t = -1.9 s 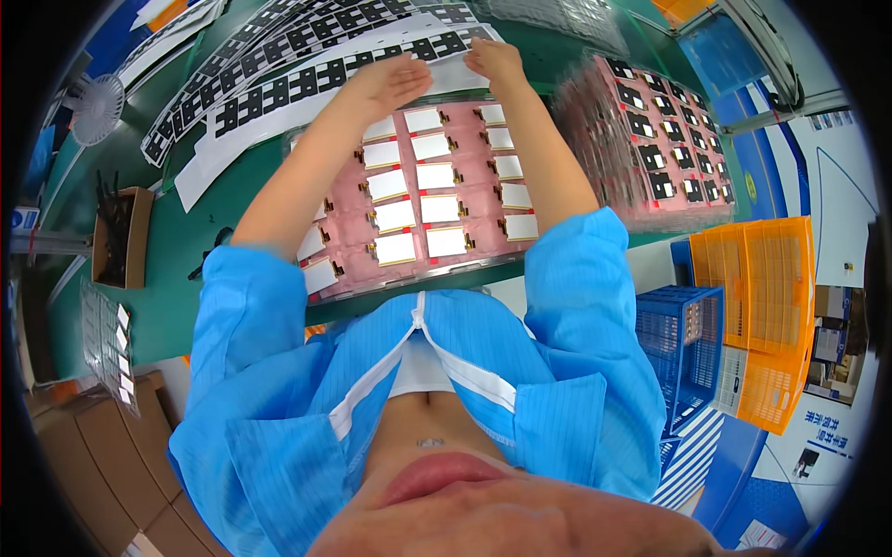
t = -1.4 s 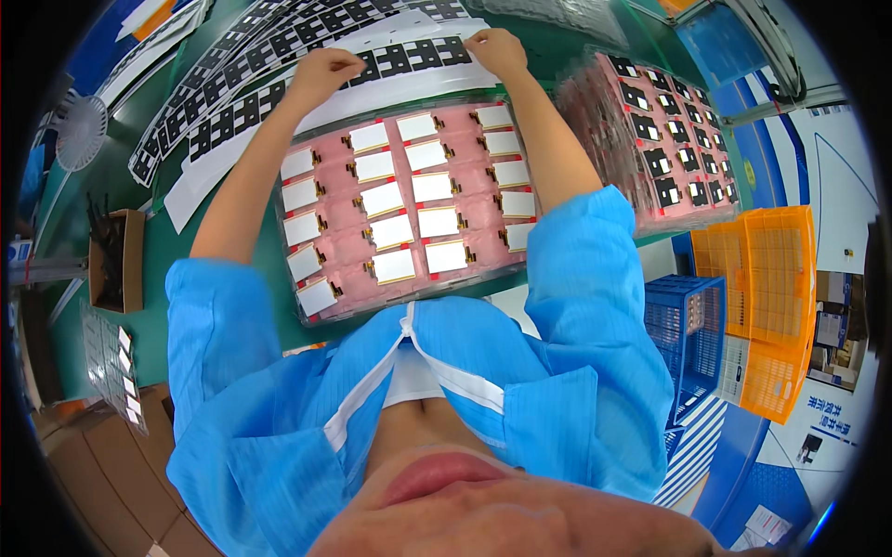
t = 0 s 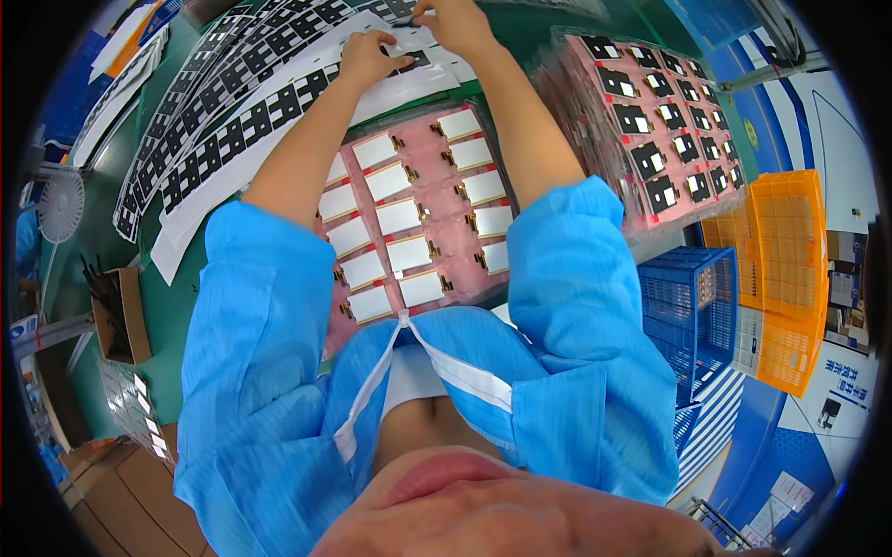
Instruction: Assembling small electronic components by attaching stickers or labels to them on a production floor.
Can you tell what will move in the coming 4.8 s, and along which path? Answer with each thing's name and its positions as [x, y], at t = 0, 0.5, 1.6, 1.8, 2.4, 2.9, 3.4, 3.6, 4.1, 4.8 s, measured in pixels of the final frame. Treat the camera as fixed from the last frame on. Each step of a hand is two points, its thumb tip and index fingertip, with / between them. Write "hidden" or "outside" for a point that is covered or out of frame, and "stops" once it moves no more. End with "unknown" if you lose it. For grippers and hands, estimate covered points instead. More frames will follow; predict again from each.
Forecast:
pink tray of white components: [386, 223] [386, 223] [304, 276] [306, 307] stops
black die-cut sticker: [406, 21] [467, 173] [424, 220] [436, 224] [438, 278] [424, 273] [424, 272] [418, 277] stops
left hand: [411, 65]/[393, 46] [364, 100]/[368, 78] [201, 322]/[196, 292] [201, 328]/[188, 309] [399, 296]/[390, 262] [399, 298]/[391, 263] [401, 296]/[392, 261] [415, 294]/[387, 273] [410, 302]/[375, 286] [399, 297]/[390, 262]
right hand: [414, 21]/[418, 18] [491, 170]/[504, 127] [436, 231]/[442, 211] [448, 227]/[454, 216] [460, 262]/[449, 257] [440, 254]/[437, 246] [443, 257]/[441, 253] [430, 256]/[432, 259] stops

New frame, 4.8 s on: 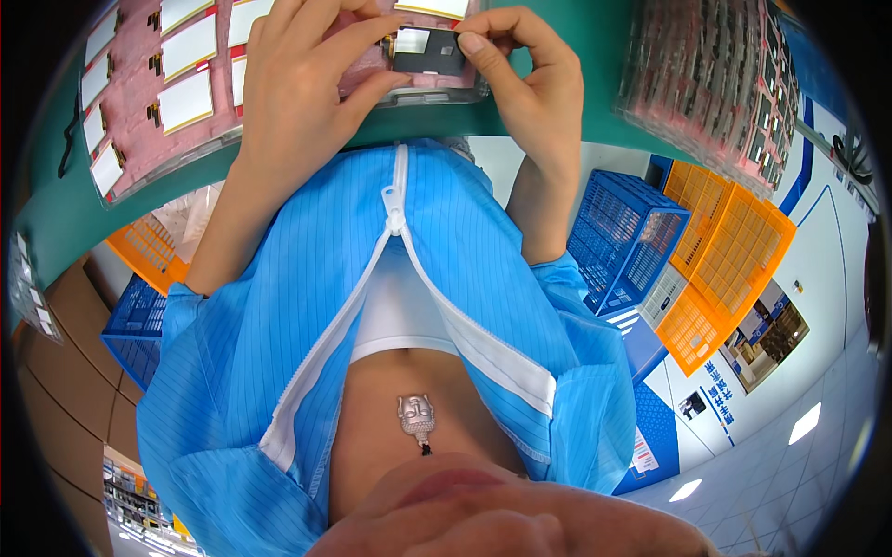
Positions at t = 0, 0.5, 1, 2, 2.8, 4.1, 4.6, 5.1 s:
left hand: [380, 77]/[397, 20] [385, 75]/[399, 21] [352, 80]/[377, 24] unknown
right hand: [462, 39]/[462, 39] [447, 46]/[447, 31] outside unknown

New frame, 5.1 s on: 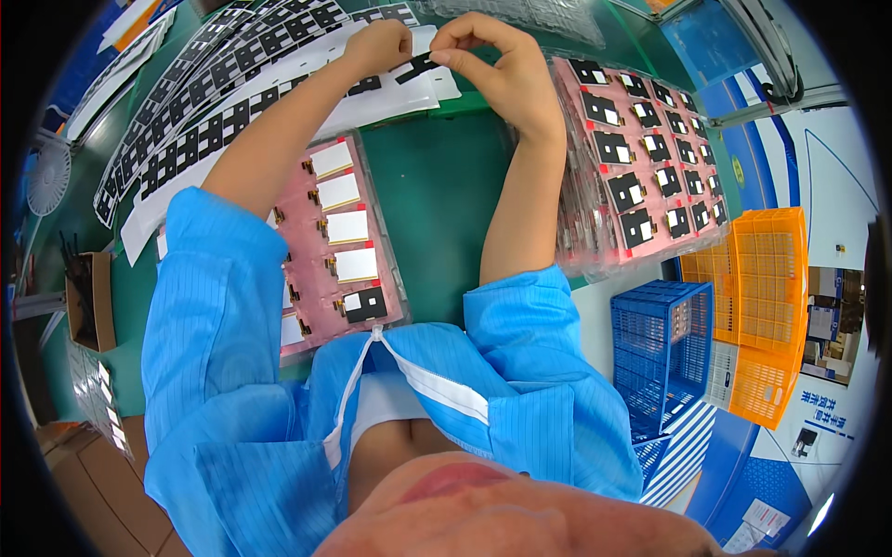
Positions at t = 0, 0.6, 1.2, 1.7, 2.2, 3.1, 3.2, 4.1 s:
black die-cut sticker: [417, 67] [400, 168] [391, 245] [381, 260] [356, 266] [362, 259] [363, 259] [357, 264]
left hand: [404, 52]/[400, 54] [364, 44]/[388, 26] [322, 290]/[321, 269] [342, 272]/[343, 240] [334, 279]/[332, 243] unknown
right hand: [429, 56]/[433, 46] [446, 28]/[454, 20] [405, 231]/[411, 222] [400, 251]/[409, 244] [369, 253]/[373, 252] stops

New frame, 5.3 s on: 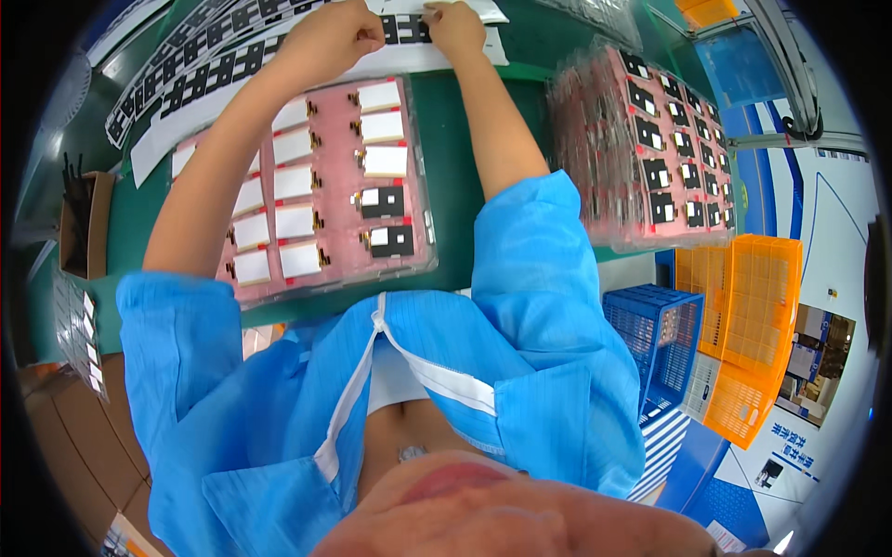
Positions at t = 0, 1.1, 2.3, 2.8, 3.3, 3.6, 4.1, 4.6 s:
black die-cut sticker: [413, 29] [410, 34] [401, 150] [388, 155] stops
left hand: [361, 51]/[367, 42] [402, 42]/[397, 17] [355, 172]/[364, 138] [352, 174]/[355, 137] stops
right hand: [421, 18]/[419, 10] [423, 18]/[426, 15] [415, 139]/[421, 133] [401, 143]/[405, 137] [399, 147]/[403, 141] stops

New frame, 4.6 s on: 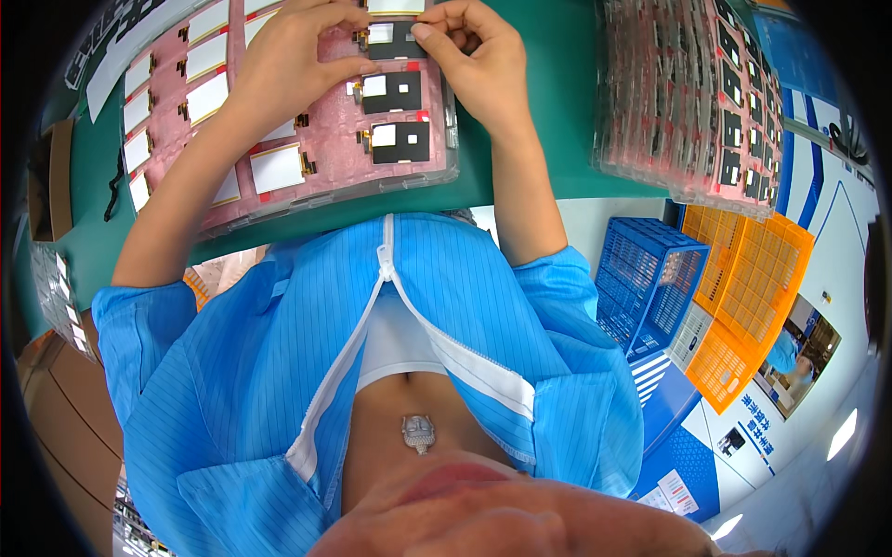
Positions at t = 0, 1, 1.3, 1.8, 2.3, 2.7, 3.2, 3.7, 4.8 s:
black die-cut sticker: outside outside outside outside outside outside outside outside [400, 4]
left hand: [356, 62]/[359, 21] outside outside outside outside outside [349, 23]/outside [345, 20]/outside [353, 32]/outside
right hand: [415, 29]/[423, 30] outside outside outside outside outside outside outside outside

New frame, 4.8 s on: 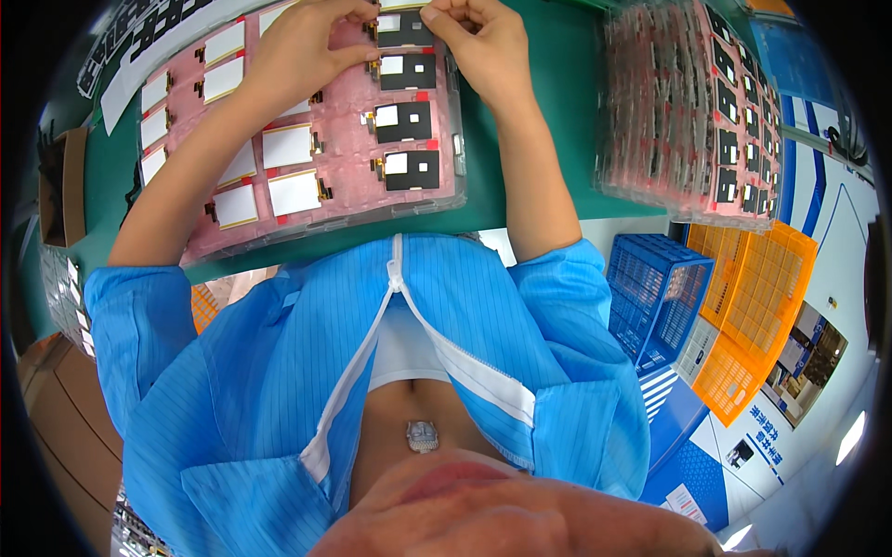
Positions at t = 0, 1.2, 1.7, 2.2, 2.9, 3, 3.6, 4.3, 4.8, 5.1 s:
left hand: [362, 58]/[362, 20] [359, 58]/[361, 22] [357, 56]/[358, 21] [359, 57]/[360, 21] [351, 31]/[358, 2] [349, 14]/outside outside outside [368, 14]/outside [369, 14]/outside
right hand: [423, 14]/[427, 17] [423, 15]/[430, 20] [423, 18]/[429, 20] [419, 24]/[432, 16] outside outside outside outside outside outside

